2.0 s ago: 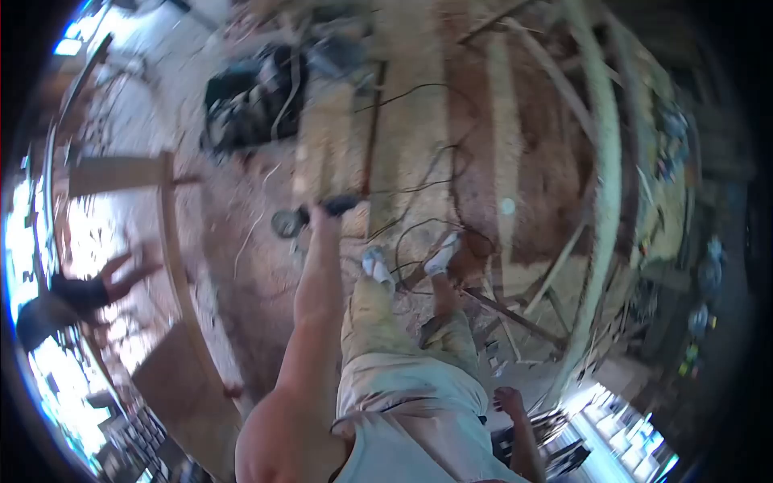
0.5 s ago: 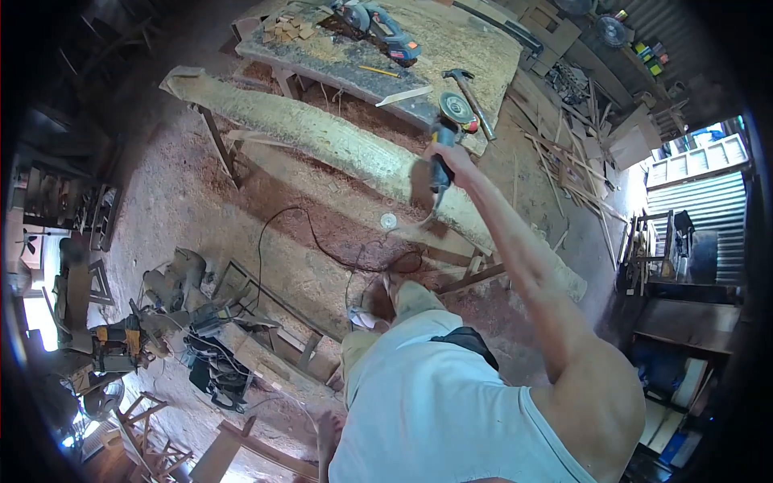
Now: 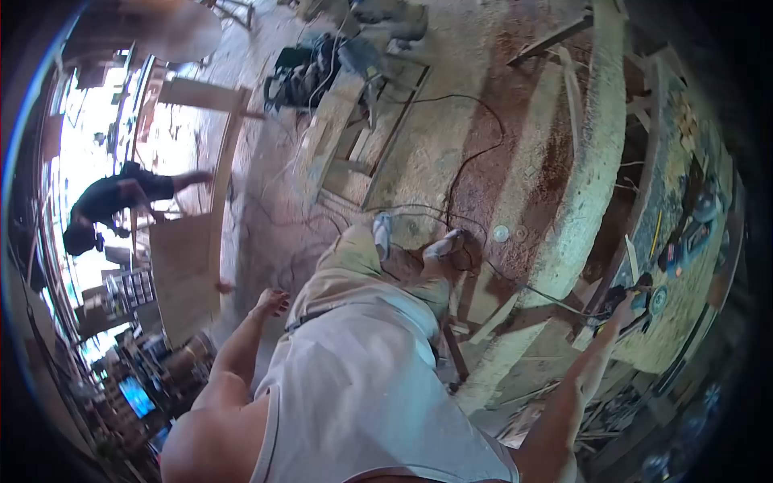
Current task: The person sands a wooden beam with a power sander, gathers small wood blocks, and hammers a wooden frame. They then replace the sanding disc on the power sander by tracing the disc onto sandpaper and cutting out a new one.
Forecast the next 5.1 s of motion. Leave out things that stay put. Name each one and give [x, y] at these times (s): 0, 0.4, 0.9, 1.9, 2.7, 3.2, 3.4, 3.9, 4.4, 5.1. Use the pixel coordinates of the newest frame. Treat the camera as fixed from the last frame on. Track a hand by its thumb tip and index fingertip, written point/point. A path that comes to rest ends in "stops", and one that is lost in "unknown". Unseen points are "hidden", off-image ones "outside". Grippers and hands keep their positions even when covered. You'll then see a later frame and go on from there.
gray-blue electric planer: [360, 58] [360, 58] [360, 58] [360, 67] [414, 348] [361, 409] [364, 394] [409, 298] [437, 258] [525, 335]
low wooden bench: [331, 130] [331, 130] [331, 130] [332, 134] [399, 132] [427, 126] stops
left hand: [289, 295]/[289, 299] [303, 283]/[301, 286] [286, 263]/[290, 265] [297, 186]/[310, 189] [403, 201]/[422, 209] [470, 203]/[470, 214] [435, 188]/[435, 198] [418, 145]/[415, 143] [426, 162]/[424, 137] [288, 167]/[286, 171]
right hand: [631, 289]/[625, 306] [624, 288]/[637, 307] [393, 228]/[403, 227] [343, 67]/[351, 71] [408, 363]/[408, 364] [366, 409]/[364, 410] [359, 397]/[358, 398] [390, 317]/[393, 317] [419, 280]/[433, 283] [514, 348]/[513, 350]

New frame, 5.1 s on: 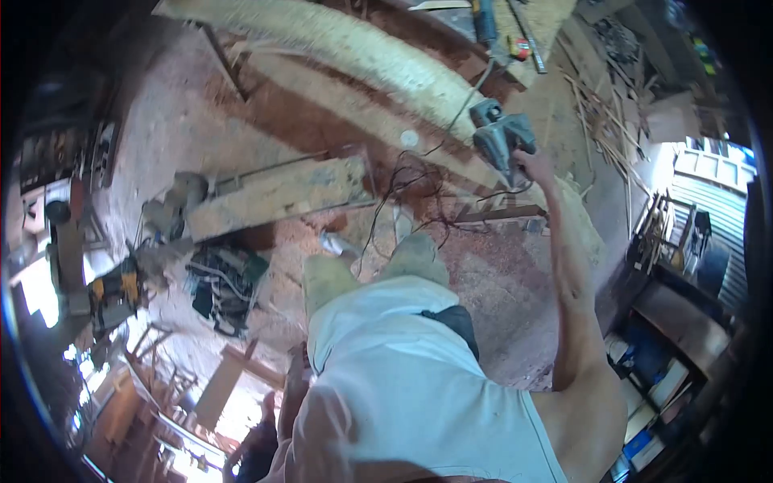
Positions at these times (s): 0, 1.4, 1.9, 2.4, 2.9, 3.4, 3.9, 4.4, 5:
left hand: [289, 336]/[293, 339] outside outside outside outside outside outside outside outside
right hand: [513, 154]/[516, 154] outside outside outside outside outside outside outside outside

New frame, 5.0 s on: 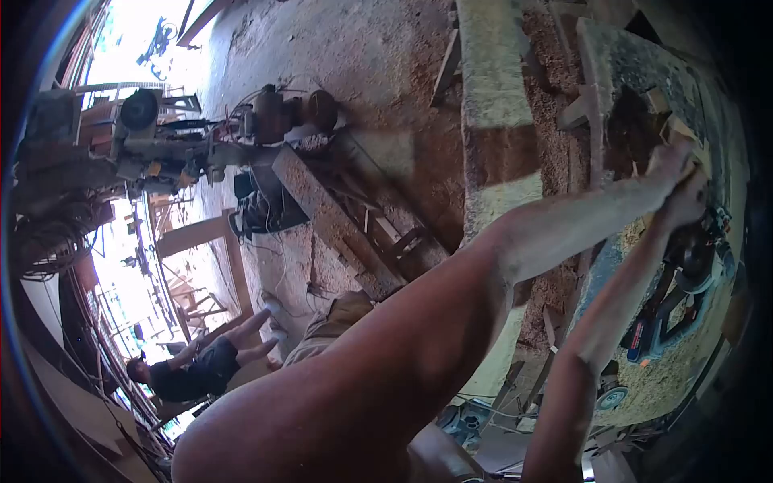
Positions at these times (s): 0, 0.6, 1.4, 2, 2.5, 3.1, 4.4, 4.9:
bunch of small wood blocks: [682, 151] [353, 245] [286, 286] [320, 253] [330, 242] stops
bunch of small wood blocks: [688, 167] [688, 167] [688, 167] hidden hidden hidden [664, 183] [676, 197]
left hand: [685, 142]/[685, 164] [324, 243]/[353, 256] [278, 286]/[288, 282] [312, 248]/[316, 249] [311, 241]/[318, 244] [303, 275]/[304, 277] [642, 183]/[642, 156] [661, 184]/[664, 156]
right hand: [696, 163]/[694, 163] [367, 250]/[377, 241] [281, 278]/[290, 281] [317, 244]/[323, 251] [337, 239]/[341, 245] [335, 314]/[346, 312] [642, 205]/[657, 196] [659, 216]/[678, 217]

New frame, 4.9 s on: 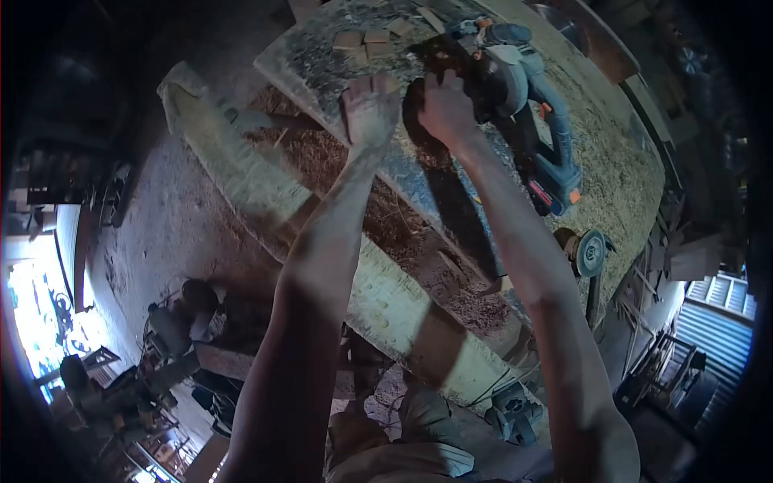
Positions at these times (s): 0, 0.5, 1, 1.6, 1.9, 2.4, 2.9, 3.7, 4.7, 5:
bunch of small wood blocks: [389, 75] [349, 51] [368, 67] [371, 71] [371, 74] [358, 66] [375, 70] [328, 440] [327, 423] [306, 403]
left hand: [390, 85]/[368, 67] [368, 82]/[357, 66] [376, 81]/[356, 63] [379, 82]/[357, 63] [380, 83]/[358, 64] [381, 94]/[362, 70] [367, 81]/[351, 72] [313, 434]/[319, 429] [309, 422]/[314, 422] [291, 411]/[298, 407]
right hand: [421, 104]/[436, 81] [360, 45]/[376, 23] [378, 20]/[387, 7] [373, 36]/[397, 24] [375, 32]/[387, 22] [351, 40]/[349, 33] [387, 48]/[382, 54] [311, 444]/[309, 436] [316, 425]/[321, 418] [298, 409]/[305, 403]

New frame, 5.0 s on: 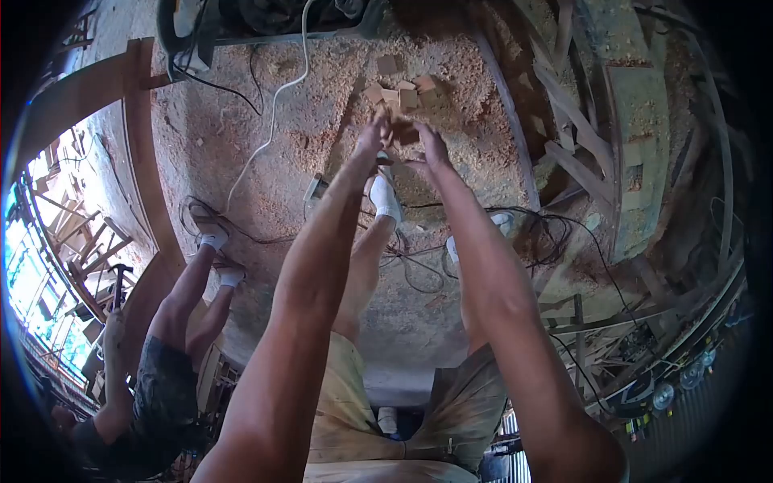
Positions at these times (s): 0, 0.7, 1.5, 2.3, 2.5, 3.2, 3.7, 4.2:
bunch of small wood blocks: [402, 128] [413, 108] [413, 108] [413, 108] [413, 108] [413, 108] hidden hidden
left hand: [384, 112]/[382, 119] [294, 369]/[307, 375] [409, 432]/[414, 424] [230, 404]/[241, 394] [230, 399]/[240, 393] [138, 319]/[151, 322] unknown
right hand: [416, 126]/[420, 130] [537, 325]/[537, 323] [487, 279]/[490, 276] [384, 392]/[398, 379] [374, 386]/[385, 377] [117, 218]/[139, 213] unknown

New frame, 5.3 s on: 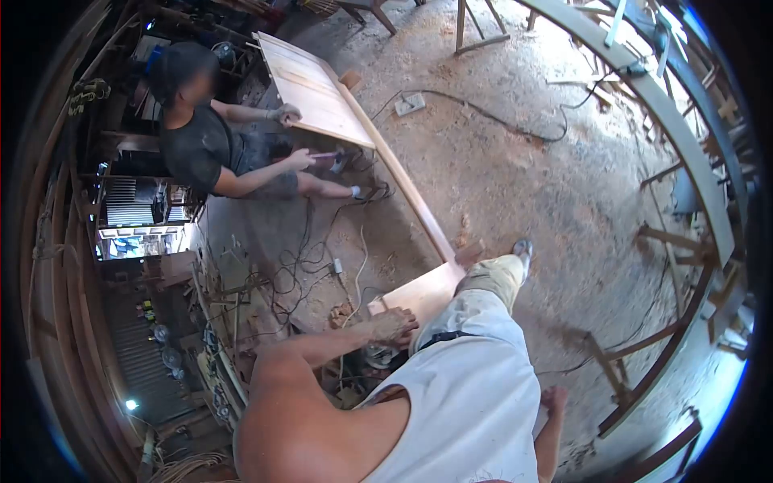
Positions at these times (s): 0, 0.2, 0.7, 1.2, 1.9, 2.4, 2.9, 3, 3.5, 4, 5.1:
white and black power disc sander: [633, 70] [633, 70] [633, 70] [660, 29] [651, 25] [587, 37] [529, 79] [515, 91] [487, 109] [458, 114] [413, 86]
left hand: [412, 340]/[409, 328] [427, 314]/[425, 304] [513, 219]/[507, 223] [575, 206]/[570, 216] [578, 59]/[578, 69] outside [491, 59]/[492, 56] [479, 89]/[481, 79] [439, 120]/[437, 108] [411, 114]/[418, 118] [367, 78]/[379, 84]
right hand: [553, 384]/[550, 385] [569, 364]/[566, 364] [674, 101]/[673, 97] [660, 31]/[670, 43] [651, 20]/[651, 25] [617, 47]/[607, 21] [578, 83]/[554, 43] [570, 86]/[543, 47] [519, 82]/[493, 54] [477, 89]/[456, 76] [414, 65]/[417, 63]

